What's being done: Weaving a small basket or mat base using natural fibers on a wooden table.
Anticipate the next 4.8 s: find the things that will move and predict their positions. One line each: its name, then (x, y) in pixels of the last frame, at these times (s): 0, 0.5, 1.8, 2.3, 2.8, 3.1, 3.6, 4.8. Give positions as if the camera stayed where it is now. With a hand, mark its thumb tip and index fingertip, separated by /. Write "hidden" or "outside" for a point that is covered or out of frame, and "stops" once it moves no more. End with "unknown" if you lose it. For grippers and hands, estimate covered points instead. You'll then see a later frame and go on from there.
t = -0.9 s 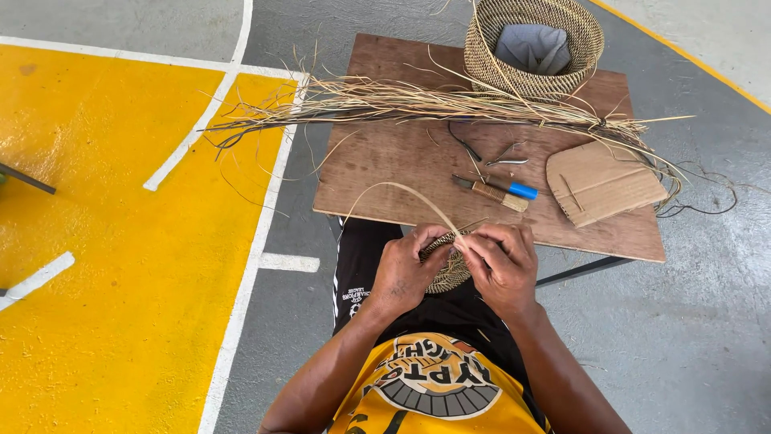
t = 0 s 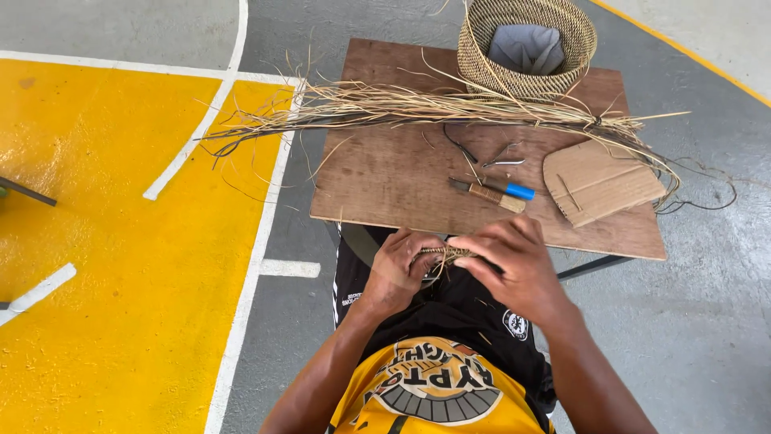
small round woven basket base: (443, 256) (442, 261) (438, 252) (432, 255) (441, 263) (451, 271) (436, 250) (435, 265)
long pale weaving fiber strand: (441, 266) (384, 310) (405, 277) (408, 274) (407, 291) (460, 248) hidden (526, 203)
left hand: (438, 256)/(439, 243) (442, 271)/(443, 258) (435, 254)/(435, 241) (433, 255)/(431, 242) (434, 260)/(436, 246) (442, 272)/(445, 260) (428, 249)/(428, 234) (442, 253)/(436, 221)
right hand: (463, 258)/(462, 243) (458, 262)/(462, 258) (470, 239)/(475, 233) (444, 248)/(448, 242) (462, 252)/(467, 244) (522, 198)/(525, 199) unknown

